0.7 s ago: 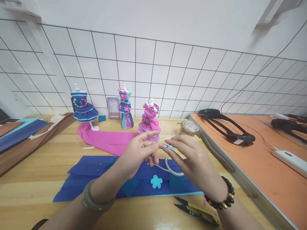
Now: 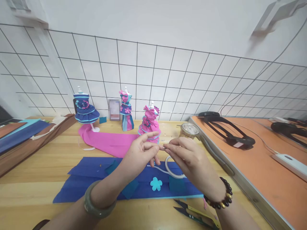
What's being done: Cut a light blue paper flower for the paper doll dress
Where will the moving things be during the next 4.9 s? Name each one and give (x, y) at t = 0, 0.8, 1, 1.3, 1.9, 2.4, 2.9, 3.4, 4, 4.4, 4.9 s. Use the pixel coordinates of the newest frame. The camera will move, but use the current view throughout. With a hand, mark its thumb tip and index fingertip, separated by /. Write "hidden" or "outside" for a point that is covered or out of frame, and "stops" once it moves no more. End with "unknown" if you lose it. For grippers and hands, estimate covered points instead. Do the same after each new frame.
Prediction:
left hand: (161, 146)/(160, 133) (163, 145)/(159, 136) (166, 148)/(162, 143) (164, 148)/(165, 152) (163, 147)/(164, 149) (162, 145)/(163, 151) (162, 145)/(161, 151) (163, 149)/(165, 156) (165, 150)/(166, 155) (162, 147)/(164, 152) (160, 144)/(164, 143)
right hand: (170, 153)/(163, 147) (171, 149)/(168, 153) (172, 151)/(168, 154) (170, 148)/(168, 155) (168, 151)/(161, 148) (168, 153)/(158, 145) (168, 152)/(162, 143) (168, 148)/(165, 153) (168, 148)/(166, 152) (169, 151)/(159, 146) (168, 146)/(161, 139)

